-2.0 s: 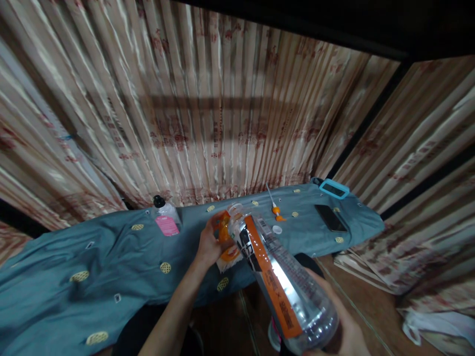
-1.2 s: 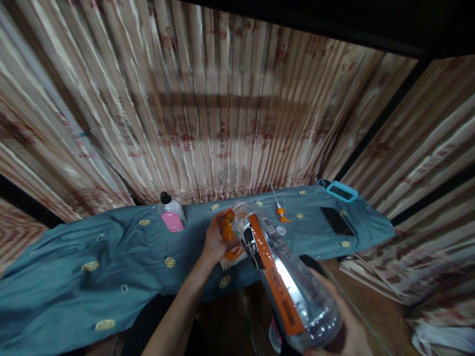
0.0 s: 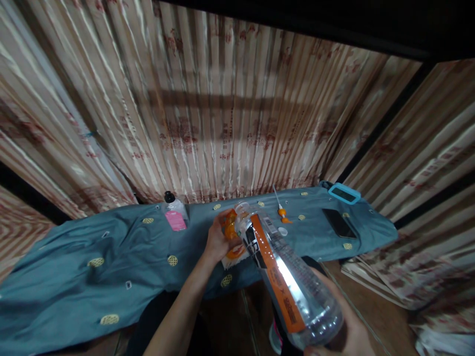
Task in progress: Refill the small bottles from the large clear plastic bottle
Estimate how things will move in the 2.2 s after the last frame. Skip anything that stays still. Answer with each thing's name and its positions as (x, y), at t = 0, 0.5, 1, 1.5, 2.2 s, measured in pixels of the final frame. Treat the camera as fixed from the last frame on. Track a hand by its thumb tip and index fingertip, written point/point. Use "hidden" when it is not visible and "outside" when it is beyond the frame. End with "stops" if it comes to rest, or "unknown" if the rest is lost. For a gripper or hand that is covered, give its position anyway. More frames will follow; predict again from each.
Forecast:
right hand: (304, 345)/(301, 271) (302, 345)/(299, 271) (303, 345)/(302, 272) (302, 346)/(302, 270) (296, 350)/(298, 273)

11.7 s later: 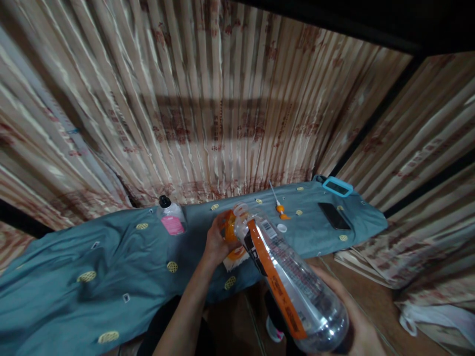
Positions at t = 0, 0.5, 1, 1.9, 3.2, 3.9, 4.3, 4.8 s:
right hand: (310, 351)/(306, 272) (310, 352)/(309, 271) outside/(311, 274) (326, 354)/(308, 275) (318, 348)/(308, 271) (314, 341)/(314, 271) (303, 347)/(312, 272) (306, 343)/(314, 271)

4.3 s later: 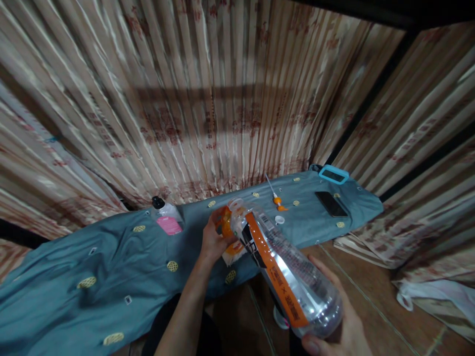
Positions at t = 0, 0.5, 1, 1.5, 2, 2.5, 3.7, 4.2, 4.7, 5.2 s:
right hand: (300, 335)/(308, 261) (303, 331)/(310, 261) (305, 330)/(309, 261) (301, 330)/(311, 262) (300, 330)/(311, 262) (299, 330)/(310, 262) (301, 328)/(310, 262) (302, 326)/(309, 259) (296, 324)/(309, 259) (296, 327)/(310, 261)

